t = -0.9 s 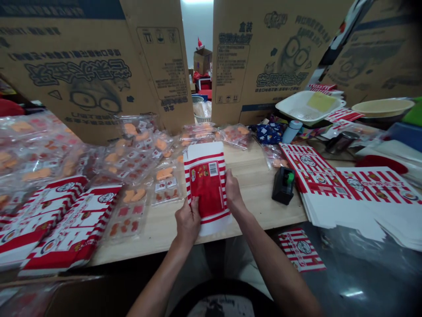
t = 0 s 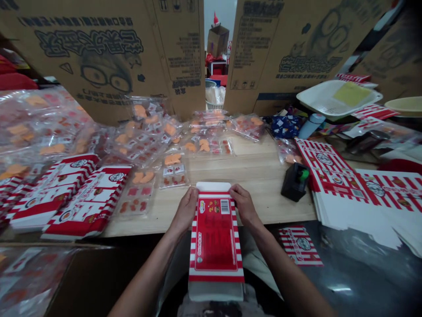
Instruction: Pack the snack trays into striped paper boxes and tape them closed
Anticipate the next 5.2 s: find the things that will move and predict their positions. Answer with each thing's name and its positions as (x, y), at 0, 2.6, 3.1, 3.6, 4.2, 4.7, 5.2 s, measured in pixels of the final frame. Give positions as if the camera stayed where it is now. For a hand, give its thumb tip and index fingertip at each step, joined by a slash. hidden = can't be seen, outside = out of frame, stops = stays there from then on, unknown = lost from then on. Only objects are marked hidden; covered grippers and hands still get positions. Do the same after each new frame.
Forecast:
red and white striped paper box: (215, 240) (281, 168) (281, 177) (285, 177) (261, 175) (257, 171) (235, 191)
left hand: (199, 188)/(201, 196) (222, 175)/(232, 167) (225, 175)/(230, 170) (230, 177)/(231, 173) (228, 182)/(227, 171) (231, 175)/(232, 172) (212, 151)/(209, 149)
right hand: (228, 191)/(233, 197) (294, 191)/(303, 173) (305, 185)/(311, 186) (304, 198)/(311, 205) (236, 174)/(242, 155) (231, 176)/(244, 152) (262, 182)/(259, 171)

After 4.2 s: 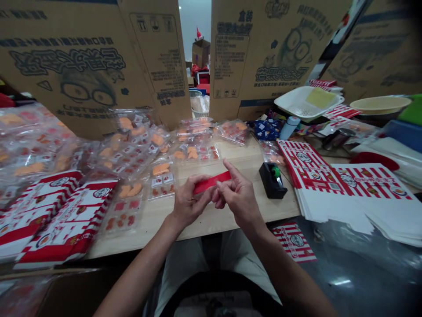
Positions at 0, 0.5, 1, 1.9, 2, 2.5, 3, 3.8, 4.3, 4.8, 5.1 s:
red and white striped paper box: (211, 185) (210, 181) (207, 198) (197, 192) (195, 198) (148, 187) (182, 209) (186, 190) (186, 190) (202, 193) (208, 189)
clear plastic snack tray: (202, 153) (202, 153) (202, 153) (202, 153) (202, 153) (202, 153) (201, 152) (227, 187) (227, 207) (261, 177) (284, 186)
left hand: (211, 189)/(209, 178) (213, 182)/(214, 179) (195, 160)/(194, 158) (201, 216)/(209, 198) (203, 233)/(209, 202) (160, 182)/(148, 174) (213, 216)/(205, 192) (207, 177)/(208, 168) (223, 198)/(223, 199) (212, 206)/(208, 170) (200, 218)/(199, 162)
right hand: (216, 181)/(224, 161) (213, 183)/(225, 159) (245, 185)/(243, 175) (223, 207)/(208, 188) (217, 212)/(202, 195) (207, 202)/(194, 194) (209, 165)/(204, 150) (248, 182)/(240, 178) (227, 234)/(228, 197) (262, 195)/(259, 170) (298, 201)/(262, 174)

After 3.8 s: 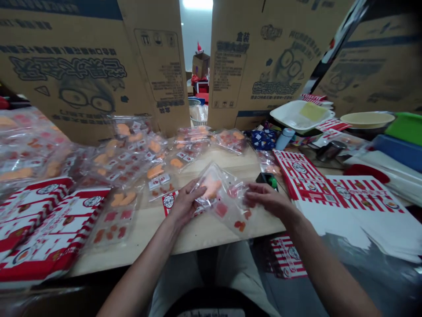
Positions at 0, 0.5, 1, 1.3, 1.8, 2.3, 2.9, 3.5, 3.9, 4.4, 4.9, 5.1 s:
red and white striped paper box: (178, 202) (178, 202) (199, 206) (205, 205) (197, 217) (209, 214) (205, 213) (194, 209) (195, 214) stops
clear plastic snack tray: (224, 199) (224, 221) (259, 189) (284, 202) (249, 202) (243, 217) (239, 209) (221, 204) (204, 209) (198, 210) (202, 209) (203, 208)
left hand: (205, 188)/(205, 179) (221, 210)/(220, 211) (209, 218)/(206, 180) (196, 233)/(197, 173) (195, 241)/(193, 174) (199, 241)/(200, 175) (201, 233)/(216, 191) (182, 214)/(171, 200) (185, 223)/(170, 199) (187, 233)/(177, 205) (188, 232)/(175, 204) (192, 227)/(182, 202)
right hand: (246, 194)/(238, 189) (224, 249)/(225, 210) (260, 207)/(256, 181) (297, 217)/(260, 188) (262, 223)/(242, 183) (257, 254)/(233, 211) (241, 230)/(224, 209) (240, 206)/(238, 197) (232, 203)/(231, 195) (232, 207)/(226, 198) (234, 211)/(231, 203) (234, 215)/(231, 204)

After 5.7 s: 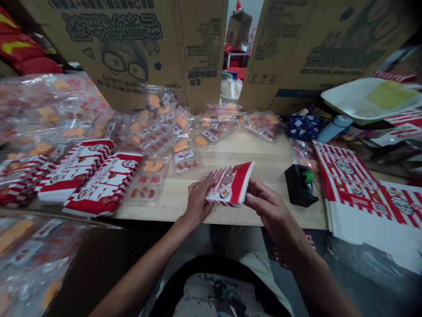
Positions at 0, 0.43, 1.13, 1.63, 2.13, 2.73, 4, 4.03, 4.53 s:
red and white striped paper box: (228, 184) (212, 184) (213, 182) (218, 182) (226, 177) (225, 186) (224, 185) (224, 186) (231, 184)
left hand: (220, 203)/(216, 184) (212, 194)/(211, 184) (209, 187)/(190, 176) (204, 189)/(197, 177) (207, 175)/(210, 168) (207, 168)/(214, 166) (210, 178)/(213, 177) (210, 179)/(213, 178) (230, 183)/(238, 177)
right hand: (248, 196)/(241, 184) (227, 188)/(209, 173) (218, 188)/(196, 176) (225, 186)/(203, 181) (251, 177)/(251, 158) (251, 175)/(249, 160) (246, 179)/(246, 184) (247, 180)/(246, 185) (258, 182)/(251, 179)

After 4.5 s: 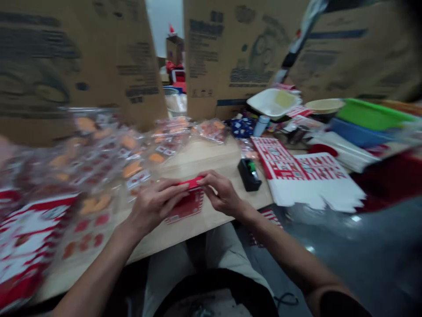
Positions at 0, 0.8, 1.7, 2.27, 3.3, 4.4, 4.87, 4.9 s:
red and white striped paper box: (186, 198) (208, 193) (197, 194) (206, 191) (195, 184) hidden hidden hidden
red and white striped paper box: (30, 247) (30, 247) (30, 247) (30, 247) (30, 247) (30, 247) (12, 259) (10, 260)
left hand: (184, 197)/(191, 189) (201, 187)/(204, 182) (191, 197)/(195, 191) (200, 187)/(199, 192) (217, 204)/(206, 177) unknown
right hand: (210, 188)/(202, 187) (256, 182)/(261, 185) (197, 191)/(207, 170) (203, 203)/(217, 174) unknown

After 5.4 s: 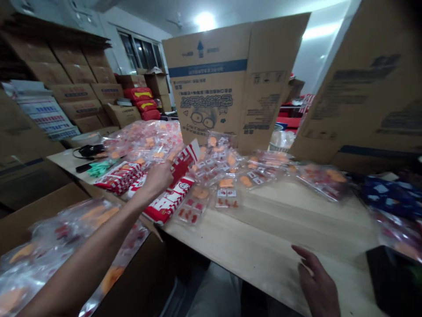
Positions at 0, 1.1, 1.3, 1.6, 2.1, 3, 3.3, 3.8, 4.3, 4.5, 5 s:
red and white striped paper box: hidden (284, 225) (288, 229) (290, 227) (285, 219) (268, 275) (267, 280) (270, 289) stops
right hand: (300, 261)/(294, 247) (326, 209)/(301, 206) (324, 207)/(296, 210) (323, 202)/(301, 208) unknown

